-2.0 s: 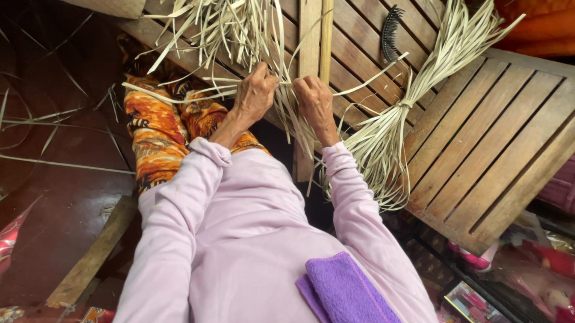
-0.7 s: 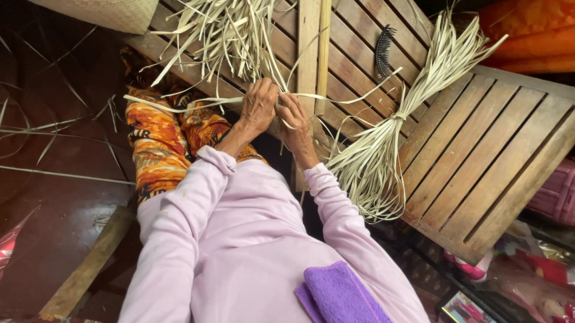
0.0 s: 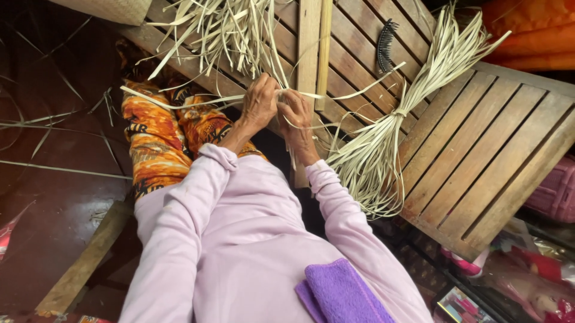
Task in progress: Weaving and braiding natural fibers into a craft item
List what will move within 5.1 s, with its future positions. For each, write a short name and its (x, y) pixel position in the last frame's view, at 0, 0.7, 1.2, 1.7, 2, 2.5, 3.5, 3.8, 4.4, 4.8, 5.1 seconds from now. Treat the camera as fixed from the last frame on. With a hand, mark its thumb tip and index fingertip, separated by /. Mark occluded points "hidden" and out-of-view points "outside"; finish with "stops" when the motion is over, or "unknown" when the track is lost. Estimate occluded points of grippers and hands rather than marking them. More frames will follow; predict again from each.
right hand: (278, 106)/(275, 105) (281, 101)/(282, 102) (284, 92)/(283, 95) (296, 92)/(298, 92) (293, 85)/(295, 88) (288, 86)/(285, 84) (289, 95)/(288, 93) (287, 98)/(285, 100) (287, 103)/(286, 105) (286, 100)/(290, 98) (290, 92)/(289, 96)

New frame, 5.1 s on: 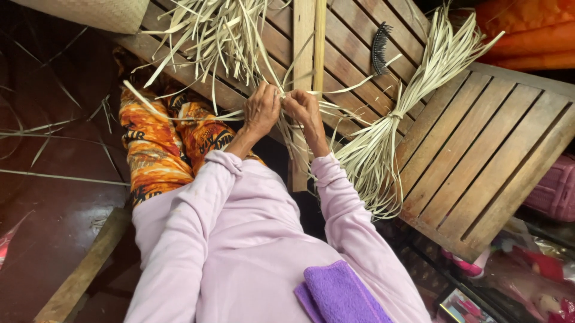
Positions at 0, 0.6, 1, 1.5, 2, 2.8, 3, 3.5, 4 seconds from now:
partly braided bunch of pale fiber strips: (282, 95) (282, 93) (283, 95) (284, 95) (285, 96) (278, 93) (281, 94) (274, 107) (277, 108)
left hand: (278, 96)/(277, 94) (279, 97)/(276, 97) (279, 98)/(277, 95) (278, 98)/(278, 97) (284, 97)/(280, 96) (281, 101)/(279, 101) (279, 100)/(276, 101) (271, 100)/(267, 94) (272, 107)/(272, 106)
right hand: (284, 99)/(284, 103) (288, 85)/(285, 92) (286, 96)/(286, 94) (284, 96)/(289, 94) (285, 107)/(282, 103) (276, 64)/(261, 70) (287, 68)/(276, 64) (280, 108)/(283, 105) (276, 118)/(273, 116)

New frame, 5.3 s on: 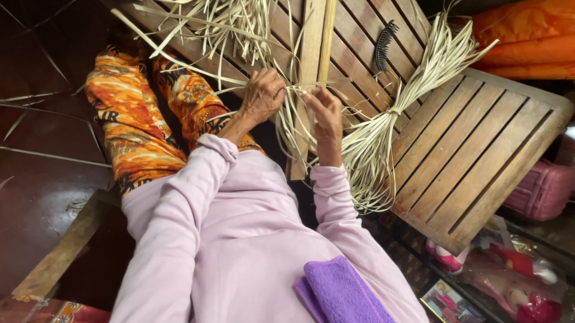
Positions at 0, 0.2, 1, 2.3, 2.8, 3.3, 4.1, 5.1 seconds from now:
partly braided bunch of pale fiber strips: (289, 90) (292, 88) (286, 85) (289, 83) (288, 90) (284, 104) (285, 109) (290, 84)
left hand: (285, 88)/(281, 90) (284, 88)/(281, 89) (274, 77)/(274, 83) (282, 60)/(278, 61) (300, 103)/(284, 87) (300, 84)/(300, 98) (306, 98)/(313, 66) (309, 4)/(313, 11)
right hand: (300, 95)/(303, 91) (311, 103)/(308, 102) (273, 101)/(292, 88) (280, 101)/(276, 100) (296, 112)/(285, 107) (282, 116)/(274, 116) (278, 116)/(292, 110) (288, 122)/(293, 115)

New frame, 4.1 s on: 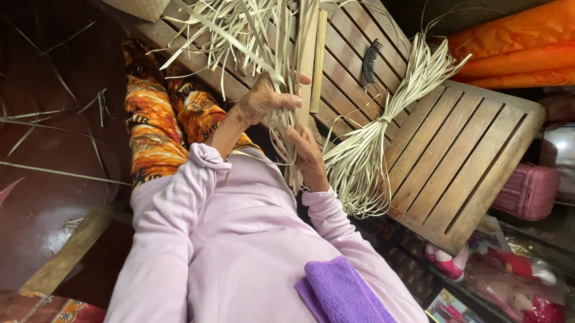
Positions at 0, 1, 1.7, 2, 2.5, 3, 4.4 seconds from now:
partly braided bunch of pale fiber strips: (283, 117) (288, 96) (283, 96) (284, 101) (288, 103) (288, 97) (287, 97)
left hand: (303, 105)/(307, 77) (302, 25)/(306, 32) (278, 96)/(274, 93) (273, 93)/(267, 94) (274, 96)/(270, 96) (280, 94)/(272, 92) (283, 89)/(282, 87)
right hand: (277, 122)/(289, 119) (286, 131)/(291, 125) (277, 115)/(284, 111) (289, 130)/(294, 117) (299, 134)/(306, 119) (292, 111)/(294, 96) (291, 91)/(291, 92)

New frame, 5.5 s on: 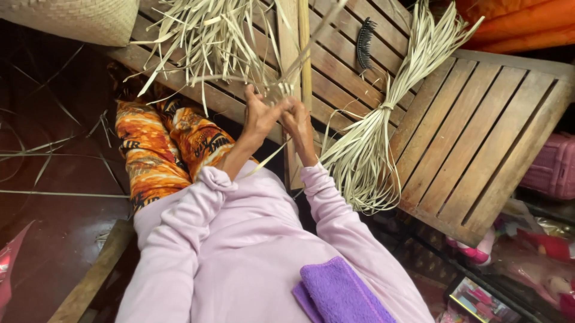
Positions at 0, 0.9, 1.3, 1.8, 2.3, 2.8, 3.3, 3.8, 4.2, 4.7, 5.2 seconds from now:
partly braided bunch of pale fiber strips: (278, 93) (274, 102) (271, 101) (270, 102) (275, 101) (273, 101) (268, 107) (270, 128) (265, 131) (253, 120) (260, 107)
left hand: (292, 99)/(251, 85) (283, 65)/(284, 76) (268, 54)/(278, 76) (268, 58)/(277, 82) (268, 61)/(276, 83) (269, 55)/(278, 76) (262, 48)/(273, 66) (256, 65)/(266, 79) (265, 76)/(270, 86) (264, 55)/(262, 48) (265, 103)/(260, 101)
right hand: (281, 108)/(279, 111) (273, 120)/(284, 105) (266, 111)/(272, 109) (269, 111)/(277, 113) (274, 105)/(286, 95) (267, 119)/(274, 109) (269, 125)/(272, 115) (309, 165)/(341, 127) (262, 130)/(291, 101) (259, 129)/(263, 132) (257, 119)/(257, 120)

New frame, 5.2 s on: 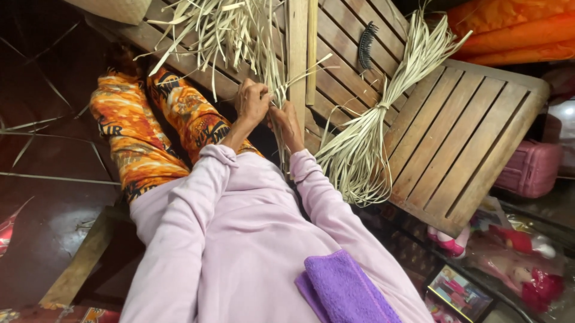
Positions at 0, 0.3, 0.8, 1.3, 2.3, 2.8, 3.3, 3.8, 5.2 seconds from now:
partly braided bunch of pale fiber strips: (278, 93) (276, 95) (270, 97) (250, 95) stops
long single pale fiber strip: hidden hidden hidden hidden (206, 81) (215, 106) (206, 136) (210, 149) (208, 152)
left hand: (273, 94)/(267, 91) (272, 93)/(262, 91) (269, 97)/(260, 86) (236, 111)/(236, 107) (222, 93)/(225, 95) (220, 92)/(220, 93) (210, 89)/(212, 90) (202, 89)/(215, 91) (212, 92)/(212, 96)
right hand: (270, 106)/(267, 108) (263, 112)/(271, 114) (264, 114)/(288, 92) (233, 70)/(238, 62) (225, 112)/(226, 115) (230, 172)/(232, 175) (209, 237)/(208, 240) (229, 75)/(226, 71) (213, 97)/(203, 91)

